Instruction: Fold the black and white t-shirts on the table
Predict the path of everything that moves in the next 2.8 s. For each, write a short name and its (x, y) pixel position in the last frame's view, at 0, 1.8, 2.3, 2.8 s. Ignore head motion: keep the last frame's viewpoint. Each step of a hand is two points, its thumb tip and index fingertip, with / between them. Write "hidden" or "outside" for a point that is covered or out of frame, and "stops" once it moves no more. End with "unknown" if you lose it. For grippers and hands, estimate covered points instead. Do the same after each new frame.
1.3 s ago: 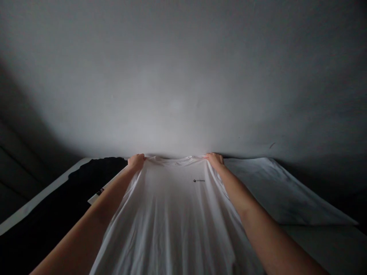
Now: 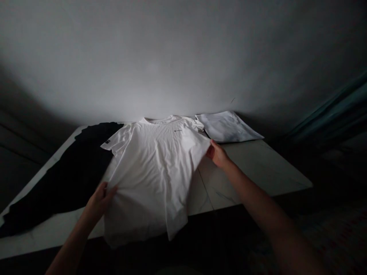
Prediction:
white t-shirt with small chest logo: (155, 168) (165, 172) (165, 167) (165, 162)
left hand: (118, 186)/(112, 189) (104, 232)/(102, 238) (119, 132)/(119, 132) (126, 130)/(122, 131)

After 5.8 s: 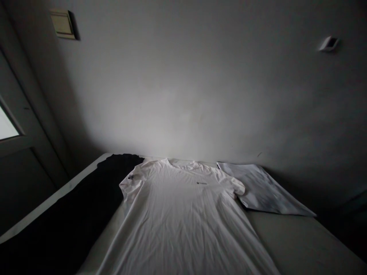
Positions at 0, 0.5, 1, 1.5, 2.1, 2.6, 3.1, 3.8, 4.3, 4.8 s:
white t-shirt with small chest logo: (181, 214) (182, 202) (182, 202) (181, 207) (182, 224) (179, 227) (179, 224) (182, 224) (182, 211) (182, 202)

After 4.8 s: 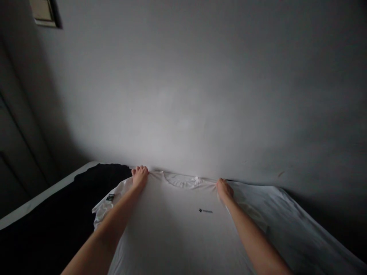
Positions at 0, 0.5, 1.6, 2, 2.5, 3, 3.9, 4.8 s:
white t-shirt with small chest logo: (178, 233) (173, 246) (170, 254) (176, 242) (185, 237) (178, 231) (174, 240) (176, 244)
left hand: (146, 171)/(147, 172) (159, 204)/(159, 194) (106, 184)/(112, 182) (131, 173)/(134, 170) (253, 230)/(249, 220) (258, 243)/(244, 214) (260, 249)/(246, 216) (245, 230)/(251, 228)
right hand: (221, 183)/(217, 183) (189, 205)/(187, 194) (90, 241)/(94, 219) (118, 232)/(118, 222) (255, 212)/(256, 213) (252, 190)/(253, 199) (258, 228)/(252, 224) (228, 194)/(222, 188)

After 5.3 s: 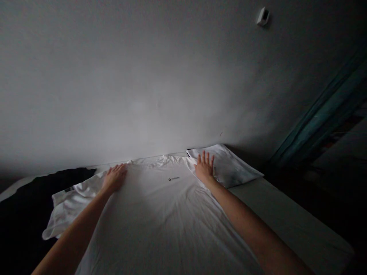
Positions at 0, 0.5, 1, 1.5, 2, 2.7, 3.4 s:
white t-shirt with small chest logo: (158, 218) (151, 213) (152, 223) (152, 248) (154, 256) (154, 250) (156, 243)
left hand: (124, 172)/(125, 166) (113, 165)/(112, 166) (129, 195)/(131, 183) (107, 262)/(112, 234) outside outside (94, 238)/(92, 222)
right hand: (196, 164)/(198, 156) (179, 153)/(178, 154) (171, 190)/(169, 180) (184, 228)/(183, 209) outside/(193, 261) outside/(250, 255) (208, 200)/(203, 196)

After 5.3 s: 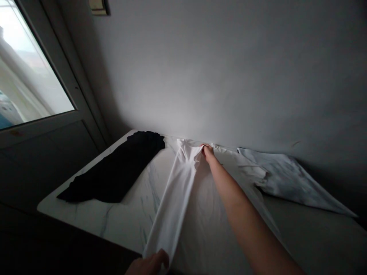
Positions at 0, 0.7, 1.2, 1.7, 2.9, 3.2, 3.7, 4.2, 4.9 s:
white t-shirt with small chest logo: (204, 199) (207, 197) (208, 199) (204, 188) (207, 181) (204, 179) (206, 186) (212, 198) (213, 207)
right hand: (201, 146)/(201, 146) (202, 149)/(203, 149) (199, 159)/(206, 152) (201, 154)/(199, 151) (173, 180)/(175, 165) (160, 195)/(160, 177) (167, 236)/(162, 208) unknown

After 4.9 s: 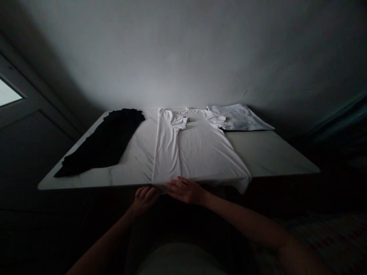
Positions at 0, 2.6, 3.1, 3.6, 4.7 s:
white t-shirt with small chest logo: (188, 145) (178, 144) (177, 143) (181, 136) (176, 140)
left hand: (152, 195)/(160, 194) (189, 107)/(187, 106) (192, 106)/(191, 107) (190, 105)/(187, 103) (174, 115)/(171, 112)

